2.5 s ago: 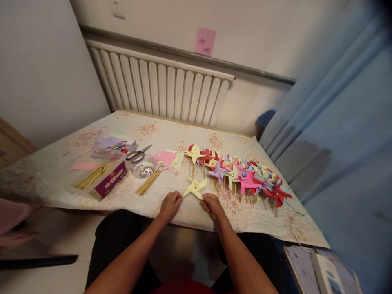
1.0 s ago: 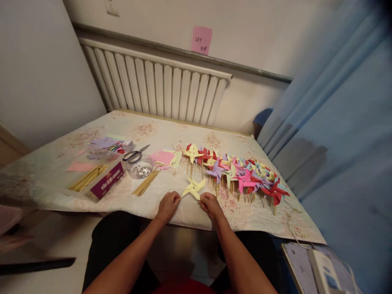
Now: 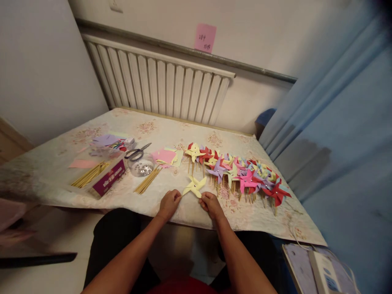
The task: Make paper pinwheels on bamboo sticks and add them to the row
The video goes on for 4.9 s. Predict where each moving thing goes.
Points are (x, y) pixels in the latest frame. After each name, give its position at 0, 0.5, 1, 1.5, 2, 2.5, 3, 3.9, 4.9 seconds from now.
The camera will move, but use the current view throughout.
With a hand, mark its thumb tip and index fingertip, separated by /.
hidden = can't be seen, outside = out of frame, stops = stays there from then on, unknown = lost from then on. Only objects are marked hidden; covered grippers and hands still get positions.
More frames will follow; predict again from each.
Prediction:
pale yellow paper pinwheel: (195, 186) (194, 180) (202, 182) (204, 183) (203, 184) (199, 181) (199, 181) (185, 184) (185, 185)
left hand: (180, 197)/(179, 199) (183, 197)/(184, 197) (191, 201)/(191, 200) (196, 201)/(193, 203) (194, 202)/(193, 203) (194, 202)/(192, 201) (185, 196)/(183, 195) (177, 188)/(176, 189) (176, 190)/(177, 191)
right hand: (201, 196)/(201, 200) (200, 196)/(200, 197) (197, 193)/(196, 199) (197, 194)/(196, 199) (195, 197)/(196, 201) (194, 199)/(193, 200) (194, 199)/(194, 202) (193, 202)/(191, 203) (193, 202)/(191, 202)

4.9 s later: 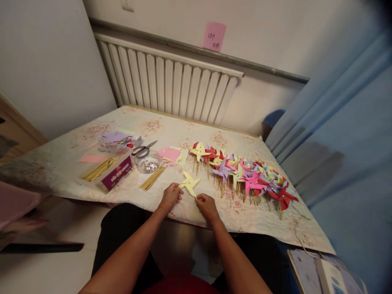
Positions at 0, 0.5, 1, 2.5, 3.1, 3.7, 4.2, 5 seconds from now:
pale yellow paper pinwheel: (190, 183) (190, 183) (190, 183) (186, 192) (184, 195) (187, 190) (193, 181) (199, 164)
left hand: (181, 188)/(181, 189) (180, 189)/(182, 189) (180, 189)/(182, 190) (178, 185)/(177, 188) (178, 185)/(177, 189) (173, 184)/(174, 188) (171, 188)/(171, 190) (170, 188)/(171, 191)
right hand: (198, 201)/(195, 201) (198, 200)/(195, 201) (198, 201)/(195, 201) (200, 208)/(197, 208) (200, 208)/(197, 209) (200, 206)/(198, 207) (201, 199)/(199, 200) (201, 181)/(199, 182)

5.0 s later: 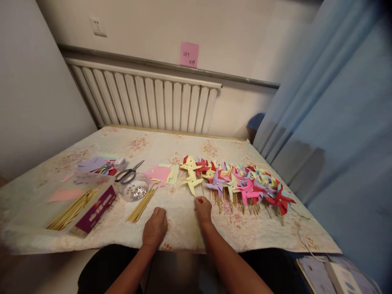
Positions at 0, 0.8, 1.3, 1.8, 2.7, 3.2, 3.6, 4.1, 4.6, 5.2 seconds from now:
pale yellow paper pinwheel: (192, 181) (197, 175) (199, 174) (201, 173) (206, 172) stops
right hand: (196, 200)/(194, 201) (198, 194)/(197, 194) (201, 193)/(198, 193) unknown

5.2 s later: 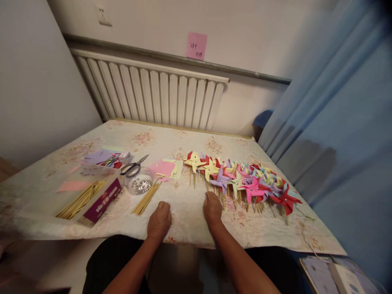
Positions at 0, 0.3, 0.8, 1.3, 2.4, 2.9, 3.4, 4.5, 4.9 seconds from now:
pink slit paper square: (165, 168) (165, 168) (165, 168) (165, 168) (165, 168) (165, 168) (160, 169) (167, 163) (174, 158)
left hand: (168, 209)/(169, 211) (168, 209)/(169, 212) (167, 210)/(169, 212) (167, 210)/(168, 212) (173, 198)/(173, 201) (175, 196)/(176, 198) (174, 195)/(177, 197) (175, 196)/(177, 198) (175, 191)/(177, 194)
right hand: (209, 198)/(206, 194) (210, 199)/(206, 194) (209, 201)/(205, 198) (207, 202)/(203, 201) (202, 201)/(198, 200) (178, 176)/(175, 176) (163, 173)/(164, 169) (169, 164)/(169, 167) (178, 157)/(177, 163)

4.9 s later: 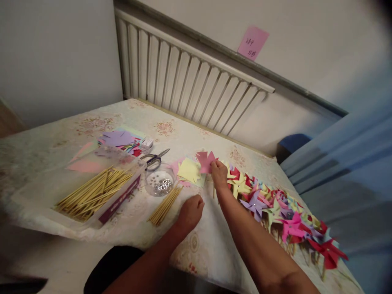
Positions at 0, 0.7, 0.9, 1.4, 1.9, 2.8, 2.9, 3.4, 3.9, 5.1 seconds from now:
pink slit paper square: (206, 161) (209, 205) (209, 207) (210, 214) (208, 228) (206, 231) stops
left hand: (202, 202)/(203, 206) (207, 198)/(208, 194) (208, 200)/(207, 198) (210, 205)/(209, 202) (206, 208)/(206, 209) (210, 244)/(212, 228) (209, 245)/(211, 227) (209, 246)/(212, 226) stops
right hand: (213, 162)/(210, 168) (216, 204)/(214, 204) (218, 206)/(215, 205) (222, 206)/(224, 212) (221, 219)/(221, 225) (222, 243)/(214, 231) (221, 243)/(214, 231) (221, 242)/(216, 228) (222, 242)/(216, 224) (219, 240)/(215, 224)

